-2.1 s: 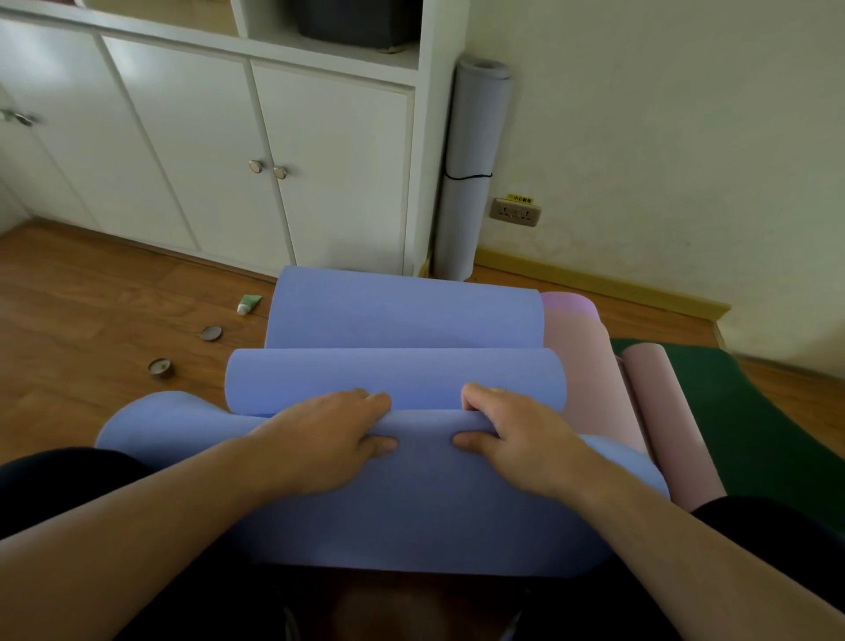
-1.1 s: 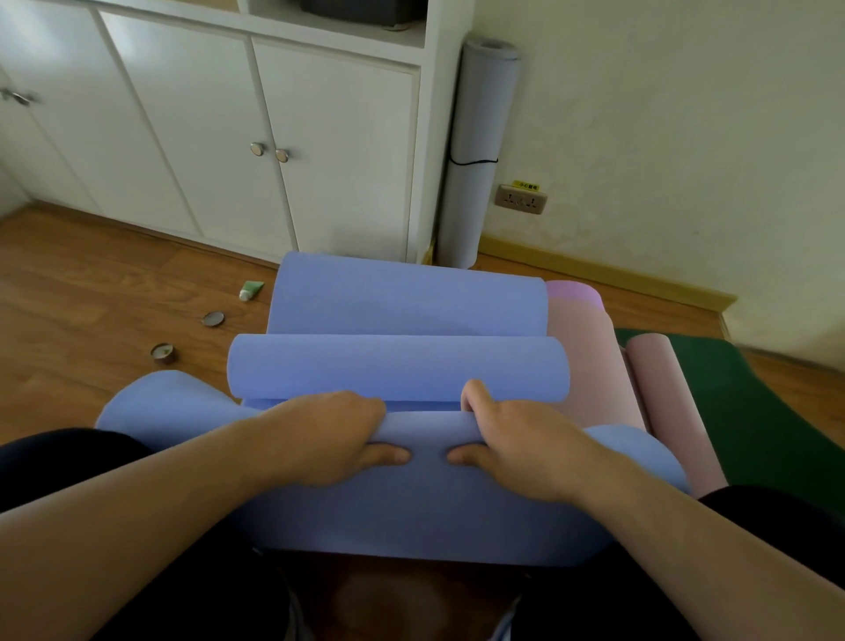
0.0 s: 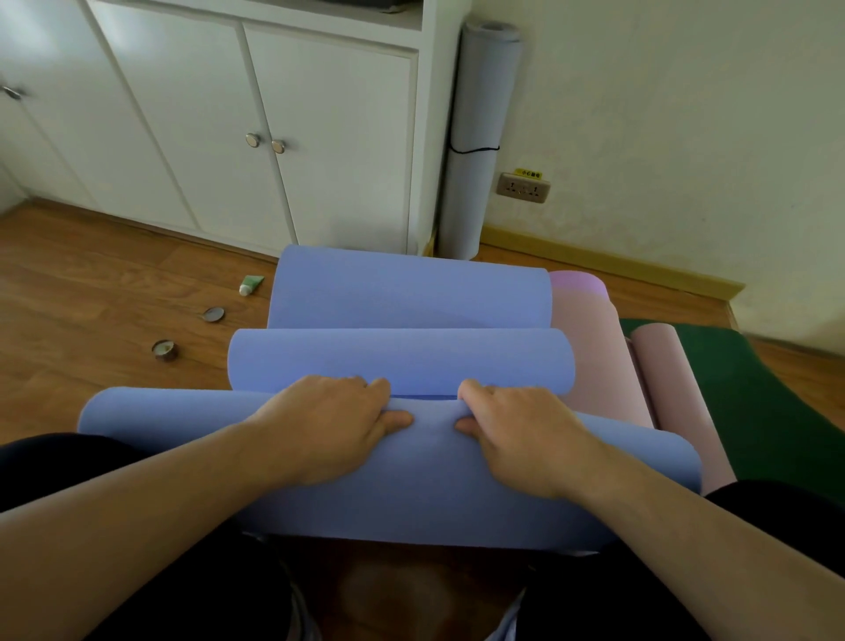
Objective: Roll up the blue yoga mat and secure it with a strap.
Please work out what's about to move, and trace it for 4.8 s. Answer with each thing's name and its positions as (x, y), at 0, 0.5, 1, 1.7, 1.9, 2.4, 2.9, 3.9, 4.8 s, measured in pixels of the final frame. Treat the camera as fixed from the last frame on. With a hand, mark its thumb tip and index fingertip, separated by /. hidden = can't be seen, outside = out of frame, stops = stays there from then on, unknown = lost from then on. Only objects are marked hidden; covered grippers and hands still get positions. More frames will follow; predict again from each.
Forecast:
blue yoga mat: (420, 410) (408, 412) (408, 420) (409, 412) (409, 412) (408, 424) (411, 412) (413, 386) (410, 391)
left hand: (412, 411)/(378, 410) (370, 446)/(314, 424) (353, 448)/(333, 437) (359, 415)/(335, 410) (361, 424)/(333, 421) (364, 466)/(342, 438) (361, 438)/(352, 415) (379, 392)/(369, 352) (390, 411)/(363, 386)
right hand: (460, 416)/(479, 416) (457, 424)/(482, 421) (452, 458)/(478, 428) (460, 421)/(480, 421) (461, 426)/(483, 424) (453, 461)/(478, 434) (452, 431)/(467, 417) (452, 390)/(466, 365) (433, 416)/(454, 388)

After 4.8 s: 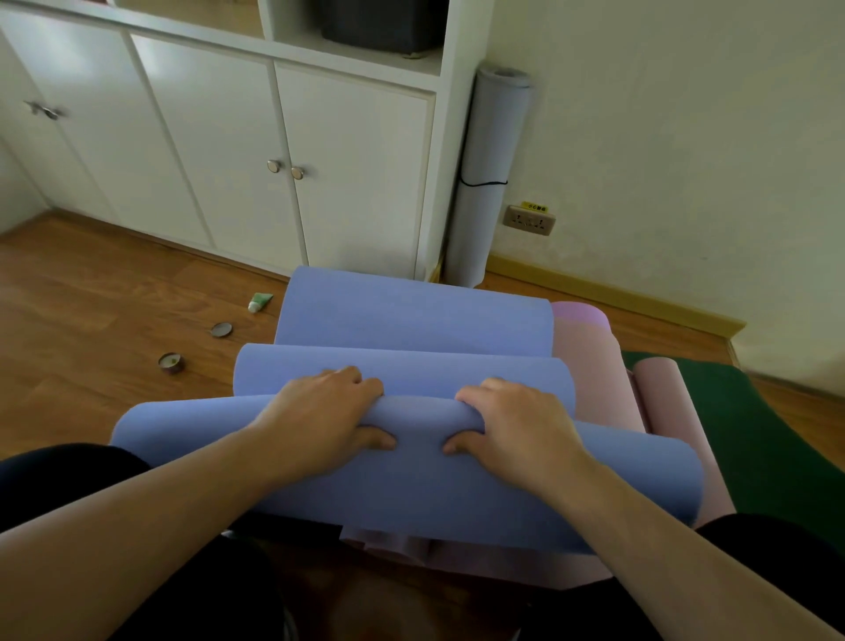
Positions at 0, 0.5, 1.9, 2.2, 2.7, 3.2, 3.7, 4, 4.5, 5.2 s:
blue yoga mat: (417, 415) (418, 426) (420, 424) (421, 417) (420, 428) (417, 422) (409, 428) stops
left hand: (397, 435)/(372, 408) (400, 496)/(377, 434) (412, 463)/(389, 419) (408, 449)/(391, 414) (400, 485)/(391, 425) (388, 488)/(378, 426) (353, 499)/(363, 438) (331, 511)/(339, 459) (321, 522)/(323, 471) (352, 493)/(357, 446)
right hand: (439, 441)/(460, 414) (441, 497)/(464, 435) (445, 472)/(463, 426) (448, 453)/(455, 416) (448, 499)/(456, 434) (454, 460)/(459, 434) (463, 472)/(460, 438) (469, 477)/(466, 445) (474, 481)/(465, 448) (469, 488)/(474, 440)

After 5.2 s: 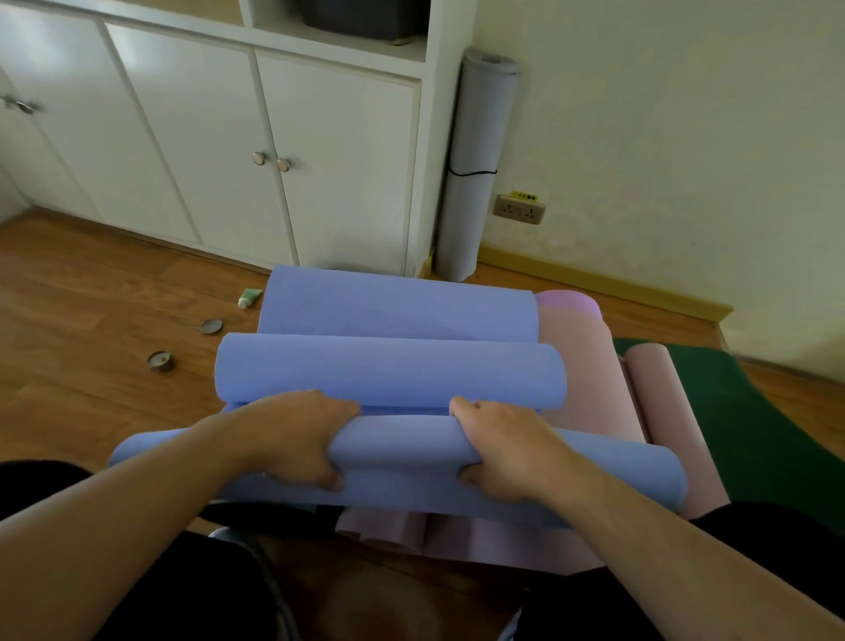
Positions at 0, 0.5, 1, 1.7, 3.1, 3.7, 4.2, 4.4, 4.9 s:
left hand: (345, 483)/(349, 437) (353, 469)/(351, 433) (362, 470)/(361, 426) (376, 476)/(373, 437) (381, 459)/(376, 413) (376, 449)/(374, 402) (375, 453)/(376, 406) (381, 473)/(376, 419) (372, 471)/(370, 425)
right hand: (462, 475)/(467, 427) (453, 479)/(447, 412) (450, 472)/(450, 421) (461, 469)/(446, 418) (458, 487)/(441, 417) (458, 487)/(440, 408) (446, 479)/(436, 409) (465, 497)/(444, 428) (458, 498)/(440, 422)

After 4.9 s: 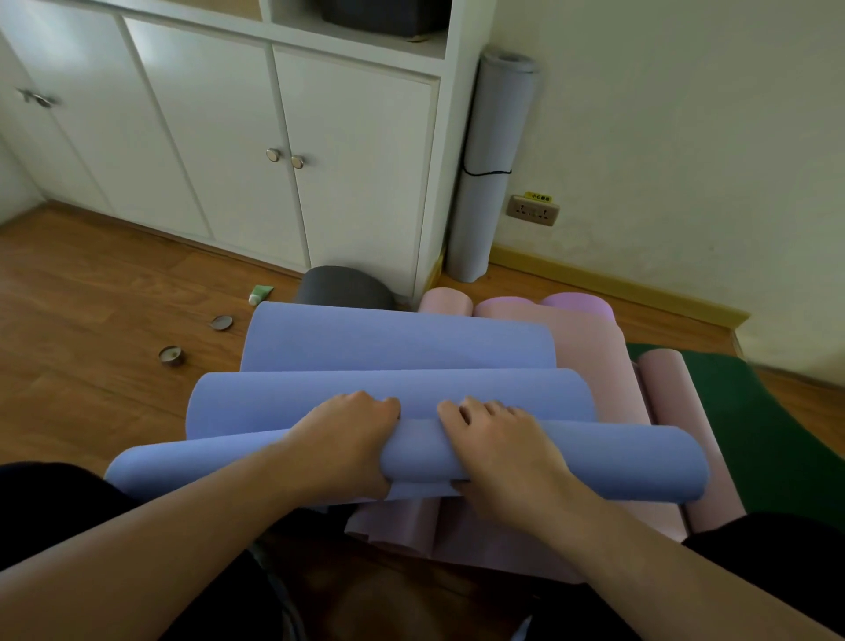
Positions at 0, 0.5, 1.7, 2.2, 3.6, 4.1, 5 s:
blue yoga mat: (417, 428) (416, 421) (420, 425) (425, 416) (427, 417) (426, 408) (432, 389)
left hand: (386, 474)/(384, 428) (385, 466)/(383, 423) (391, 463)/(395, 413) (387, 441)/(403, 392) (398, 464)/(404, 401) (402, 432)/(407, 377) (380, 426)/(400, 368)
right hand: (472, 504)/(455, 426) (471, 506)/(455, 416) (461, 494)/(453, 426) (457, 489)/(455, 393) (455, 459)/(457, 405) (474, 480)/(472, 400) (479, 443)/(477, 361)

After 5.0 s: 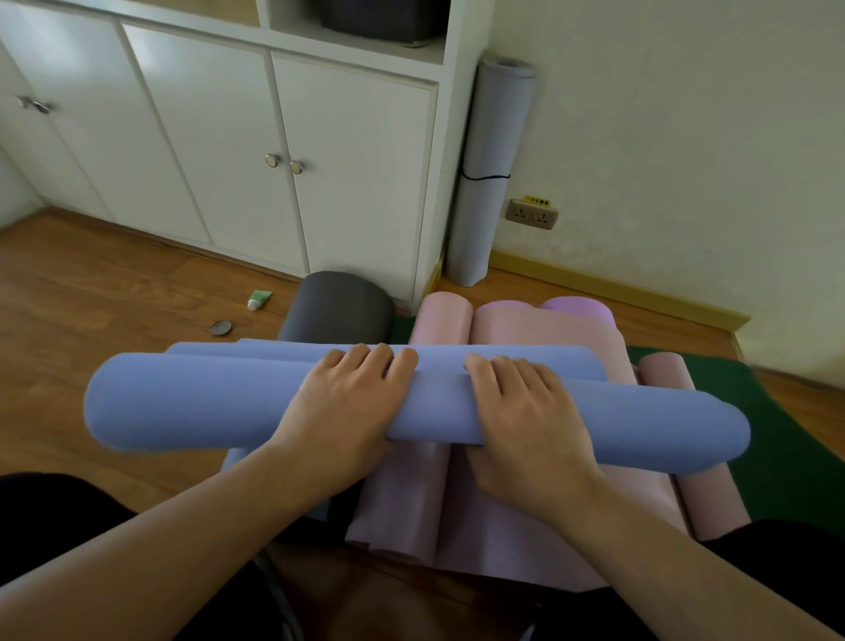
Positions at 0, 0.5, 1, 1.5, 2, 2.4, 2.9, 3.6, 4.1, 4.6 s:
blue yoga mat: (433, 397) (435, 368) (421, 406) (426, 422) (421, 419) (420, 418) (420, 417) (426, 417) (426, 421) (421, 423)
left hand: (381, 435)/(400, 376) (384, 395)/(399, 357) (386, 468)/(391, 420) (400, 483)/(407, 423) (386, 462)/(391, 405) (393, 475)/(389, 416) (395, 470)/(396, 414) (395, 480)/(399, 413) (394, 478)/(401, 412) (391, 471)/(397, 412)
right hand: (481, 451)/(479, 368) (499, 404)/(492, 357) (463, 473)/(455, 422) (453, 484)/(452, 431) (455, 470)/(460, 425) (455, 476)/(457, 424) (453, 477)/(450, 417) (451, 470)/(450, 411) (451, 475)/(452, 416) (447, 477)/(446, 411)

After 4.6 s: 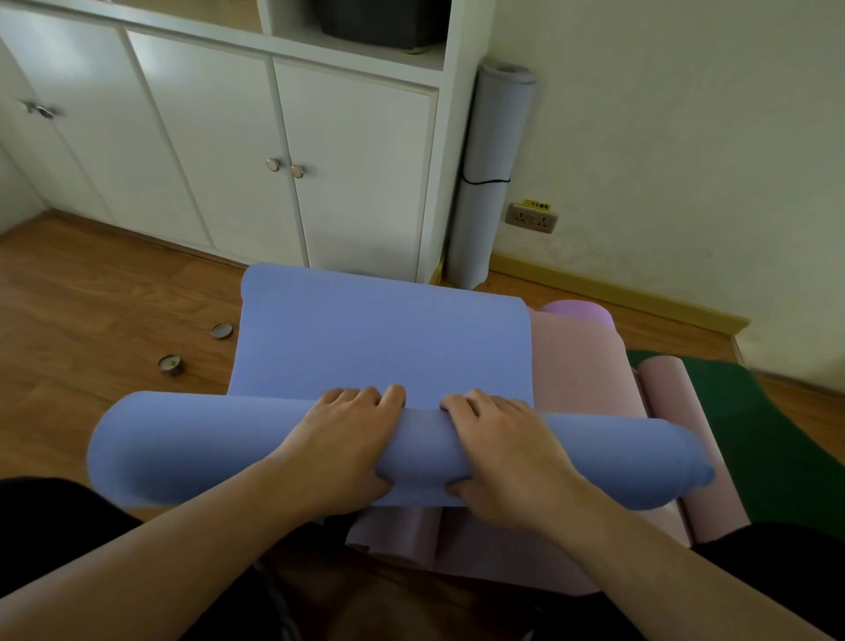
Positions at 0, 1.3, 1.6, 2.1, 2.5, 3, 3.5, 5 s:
left hand: (391, 473)/(396, 415) (390, 473)/(397, 409) (387, 489)/(398, 417) (398, 482)/(405, 413) (398, 470)/(401, 405) (389, 462)/(397, 401) (397, 465)/(402, 398) (392, 474)/(398, 405)
right hand: (446, 480)/(445, 414) (447, 490)/(441, 406) (452, 480)/(448, 417) (454, 475)/(450, 418) (457, 490)/(446, 412) (455, 493)/(444, 398) (461, 487)/(447, 389) (455, 497)/(444, 396)

